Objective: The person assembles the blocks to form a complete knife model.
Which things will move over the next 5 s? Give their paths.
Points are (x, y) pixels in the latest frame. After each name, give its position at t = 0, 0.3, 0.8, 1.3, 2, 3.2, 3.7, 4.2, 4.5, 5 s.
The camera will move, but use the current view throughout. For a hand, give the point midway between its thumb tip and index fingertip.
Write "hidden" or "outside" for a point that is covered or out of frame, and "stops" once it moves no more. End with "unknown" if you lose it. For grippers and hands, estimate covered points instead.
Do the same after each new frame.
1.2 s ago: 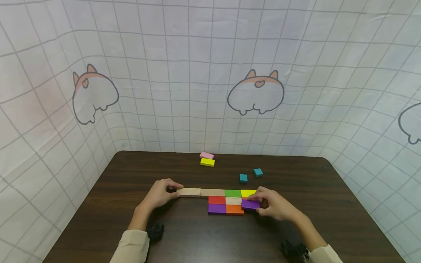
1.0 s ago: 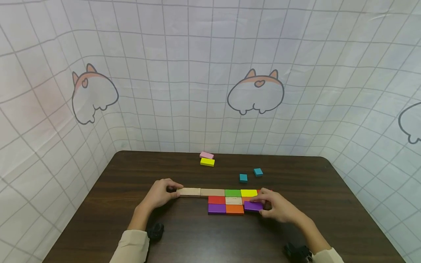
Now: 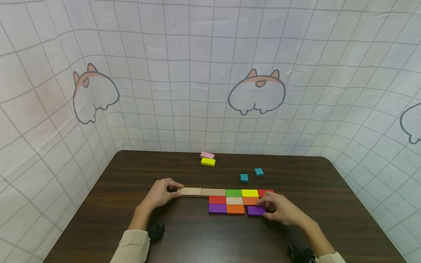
right hand: (257, 207) (259, 207) (257, 207) (256, 206) (256, 206) (217, 163) (213, 161) (210, 162) (210, 163) (213, 167)

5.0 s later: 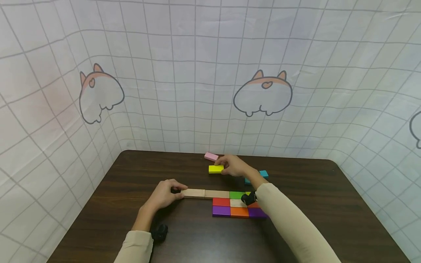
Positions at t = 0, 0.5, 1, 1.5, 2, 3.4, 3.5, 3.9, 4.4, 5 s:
yellow rectangular block: (216, 169) (225, 177) (236, 190) (239, 211) (231, 222) (227, 225) (226, 225) (223, 224) stops
right hand: (217, 168) (226, 176) (236, 189) (239, 208) (232, 220) (231, 224) (230, 223) (227, 223) (226, 222) (227, 209)

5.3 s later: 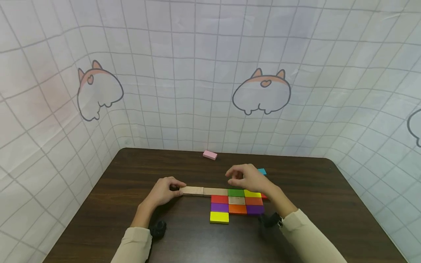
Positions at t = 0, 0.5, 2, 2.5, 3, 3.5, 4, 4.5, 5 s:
pink rectangular block: (210, 155) (210, 155) (212, 157) (216, 160) (222, 167) (231, 183) (237, 199) (242, 213) (241, 218)
right hand: (226, 179) (219, 161) (213, 156) (217, 160) (223, 166) (232, 183) (238, 197) (243, 211) (243, 216)

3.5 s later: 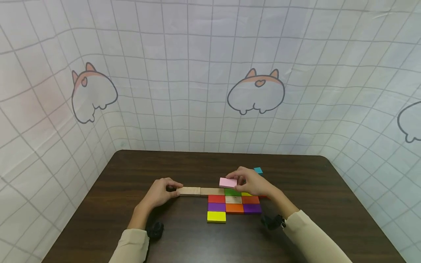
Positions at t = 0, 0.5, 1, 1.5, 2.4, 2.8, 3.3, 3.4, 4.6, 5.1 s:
pink rectangular block: (228, 183) (235, 198) (240, 212) (238, 217) stops
right hand: (229, 182) (235, 197) (240, 210) (241, 214) (241, 216) (239, 216) (239, 215) (239, 215) (258, 167) (256, 169)

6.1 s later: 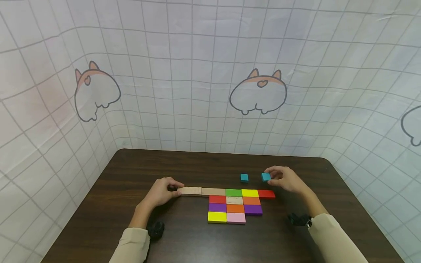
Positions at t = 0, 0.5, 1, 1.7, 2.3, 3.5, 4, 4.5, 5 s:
small teal square block: (266, 177) (272, 190) (269, 199) (267, 202) (267, 203) (264, 202) stops
right hand: (264, 175) (270, 188) (267, 196) (265, 200) (265, 200) (264, 199) (258, 181) (246, 174) (244, 176)

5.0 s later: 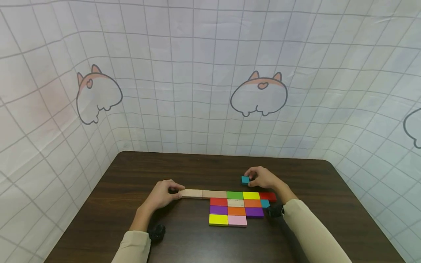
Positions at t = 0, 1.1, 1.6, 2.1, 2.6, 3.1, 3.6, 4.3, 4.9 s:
small teal square block: (245, 180) (259, 186) (266, 201) (266, 214) (261, 219) (259, 223) (258, 222) (255, 221) (252, 221)
right hand: (245, 179) (258, 185) (265, 199) (265, 211) (260, 216) (259, 219) (258, 219) (255, 218) (253, 218)

